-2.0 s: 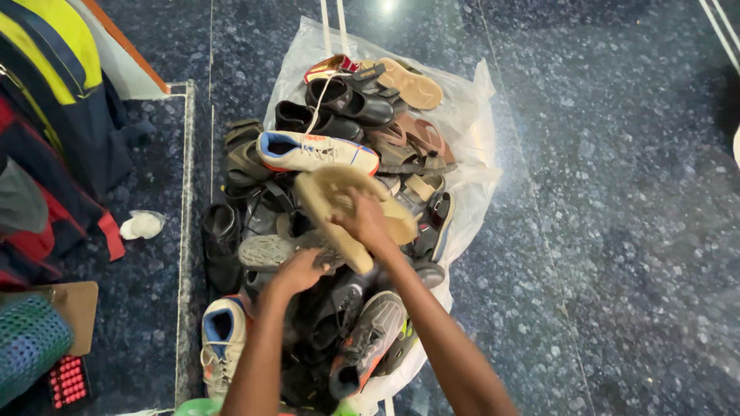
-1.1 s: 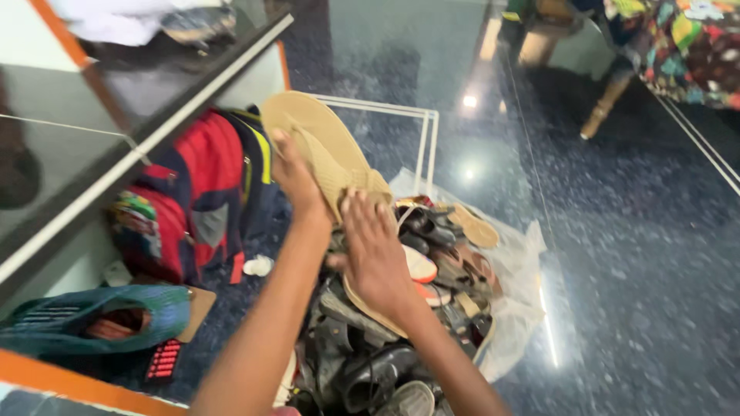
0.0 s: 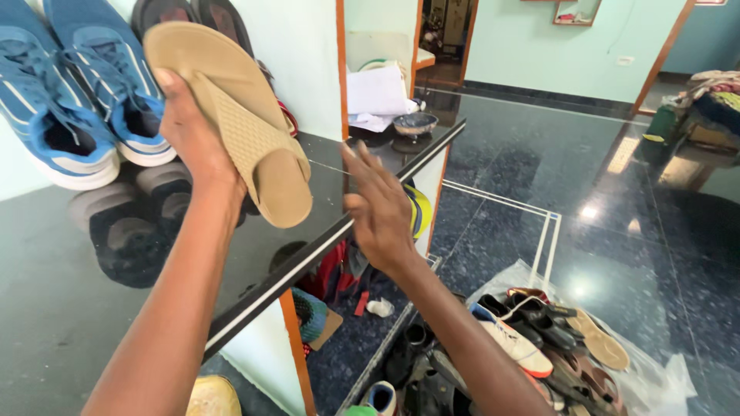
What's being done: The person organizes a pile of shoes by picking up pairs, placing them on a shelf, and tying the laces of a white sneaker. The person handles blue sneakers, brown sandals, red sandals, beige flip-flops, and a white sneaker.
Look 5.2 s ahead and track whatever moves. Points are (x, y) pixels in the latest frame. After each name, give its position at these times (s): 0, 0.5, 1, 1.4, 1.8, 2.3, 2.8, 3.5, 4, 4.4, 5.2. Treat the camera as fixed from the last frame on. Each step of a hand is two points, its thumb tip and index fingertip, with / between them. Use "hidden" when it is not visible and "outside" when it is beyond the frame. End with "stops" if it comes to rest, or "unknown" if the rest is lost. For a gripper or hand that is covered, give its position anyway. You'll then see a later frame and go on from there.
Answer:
beige flip-flop: (231, 121) (225, 110) (253, 89) (264, 75) (267, 92) (268, 95) (274, 99) (274, 99) (274, 99) hidden hidden
left hand: (159, 74)/(205, 63) (181, 59)/(160, 36) (242, 117)/(222, 71) (256, 175)/(260, 144) (263, 178)/(268, 160) (268, 171)/(269, 144) (346, 225)/(331, 206) (356, 226)/(333, 191) (352, 221)/(347, 200) (343, 216)/(343, 189) (371, 280)/(358, 237)
right hand: (352, 198)/(352, 156) (233, 174)/(258, 108) (268, 150)/(297, 90) (274, 126)/(300, 75) (285, 133)/(301, 88) (283, 143)/(308, 94) (314, 156)/(338, 112) (326, 150)/(325, 134) (334, 141)/(335, 139) (340, 148)/(351, 150) (381, 281)/(383, 234)

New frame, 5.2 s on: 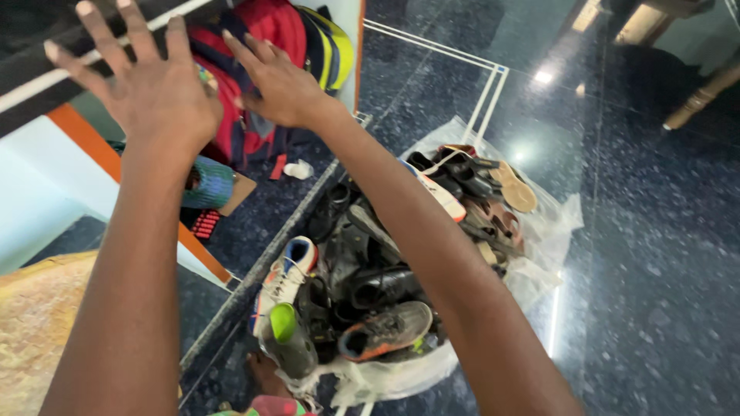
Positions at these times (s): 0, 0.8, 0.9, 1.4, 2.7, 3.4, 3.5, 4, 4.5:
beige flip-flop: hidden (400, 232) (400, 232) (400, 232) (397, 232) (448, 271) stops
black sandal with grey sole: (372, 229) (372, 229) (372, 229) (372, 229) (365, 241) (370, 248) (379, 243) (441, 245) (441, 245)
left hand: (206, 86)/(169, 18) (333, 204)/(318, 193) (345, 221)/(334, 211) (349, 258)/(341, 248) (359, 249)/(345, 228) (371, 253)/(347, 243) (391, 248)/(376, 242) (428, 270)/(424, 258) (335, 234)/(332, 226)
right hand: (242, 100)/(230, 30) (402, 268)/(404, 254) (402, 286)/(406, 273) (416, 289)/(422, 284) (398, 261)/(408, 245) (437, 287)/(437, 297) (436, 286)/(438, 298) (435, 284)/(443, 293) (448, 273)/(451, 279)

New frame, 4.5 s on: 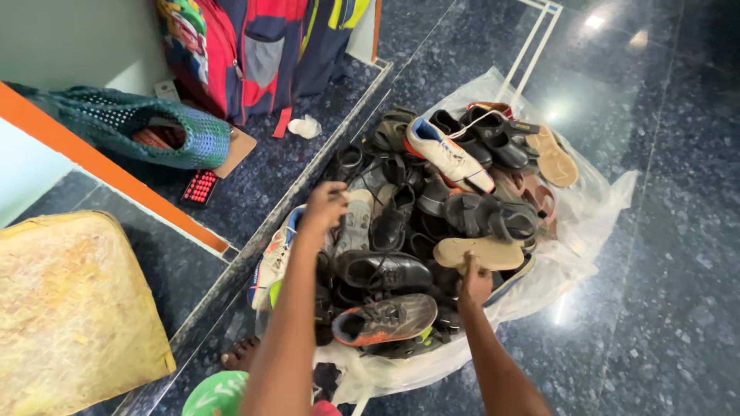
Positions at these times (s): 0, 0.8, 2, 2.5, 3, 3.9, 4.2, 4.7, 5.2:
beige flip-flop: (479, 253) (365, 159) (375, 125) (419, 37) outside outside hidden hidden outside
left hand: (346, 197)/(344, 187) (370, 145)/(340, 117) (311, 69)/(352, 59) outside outside unknown
right hand: (473, 251)/(475, 257) (348, 211)/(373, 171) (381, 201)/(380, 145) (481, 11)/outside outside outside outside outside outside

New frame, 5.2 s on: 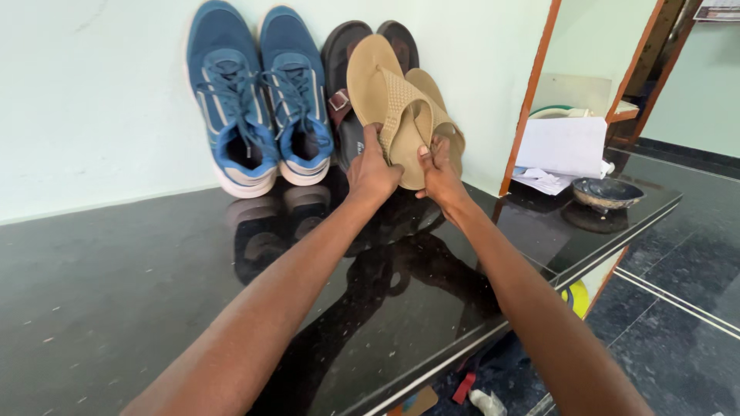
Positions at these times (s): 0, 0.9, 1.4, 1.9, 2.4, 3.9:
beige flip-flop: (391, 111) (405, 129) (403, 133) (398, 134) (401, 125) (414, 178)
left hand: (398, 170)/(379, 126) (397, 165)/(377, 133) (402, 168)/(381, 138) (402, 166)/(373, 131) (430, 175)/(418, 146) (468, 300)/(464, 265)
right hand: (420, 145)/(436, 134) (403, 183)/(418, 161) (405, 182)/(414, 163) (404, 182)/(411, 163) (428, 185)/(425, 170) (480, 247)/(475, 238)

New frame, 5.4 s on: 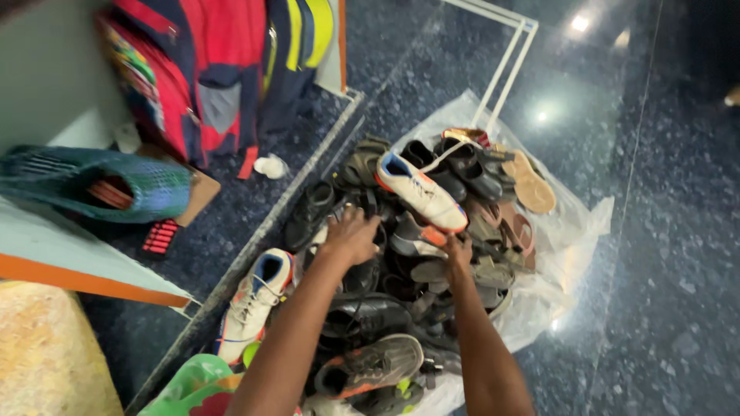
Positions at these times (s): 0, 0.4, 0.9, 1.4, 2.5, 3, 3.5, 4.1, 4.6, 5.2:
white sneaker with orange and blue trim: (422, 193) (419, 187) (432, 186) (443, 201) (506, 228) (526, 208) (706, 72) hidden hidden hidden
left hand: (377, 252)/(377, 218) (377, 267)/(378, 236) (380, 256)/(381, 226) (391, 241)/(382, 199) (464, 248)/(439, 231) (458, 197)/(445, 206) (538, 164)/(514, 159) unknown
right hand: (449, 228)/(457, 225) (454, 214)/(448, 225) (461, 222)/(455, 231) (461, 191)/(477, 201) (507, 220)/(526, 202) (484, 183)/(530, 165) (556, 113)/(585, 92) (738, 22)/outside unknown

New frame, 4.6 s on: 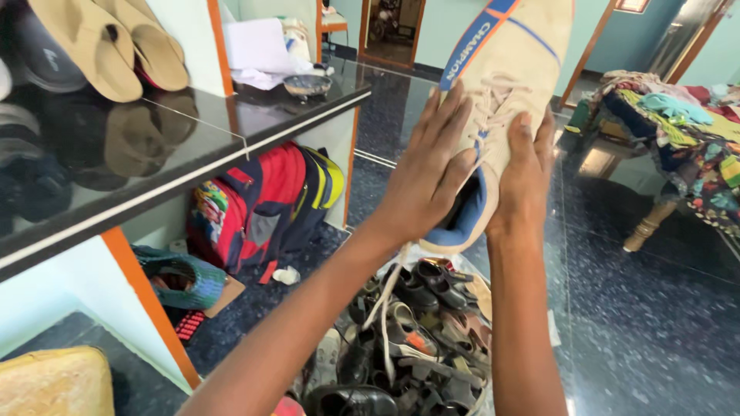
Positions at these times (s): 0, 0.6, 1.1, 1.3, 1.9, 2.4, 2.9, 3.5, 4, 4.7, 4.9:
white sneaker with orange and blue trim: (497, 110) (338, 10) outside outside hidden hidden outside outside outside outside outside
left hand: (467, 155)/(458, 99) (344, 129)/(329, 97) (62, 131)/outside outside unknown
right hand: (521, 117)/(529, 95) (344, 42)/outside (100, 120)/(139, 33) (30, 130)/(39, 46) outside unknown

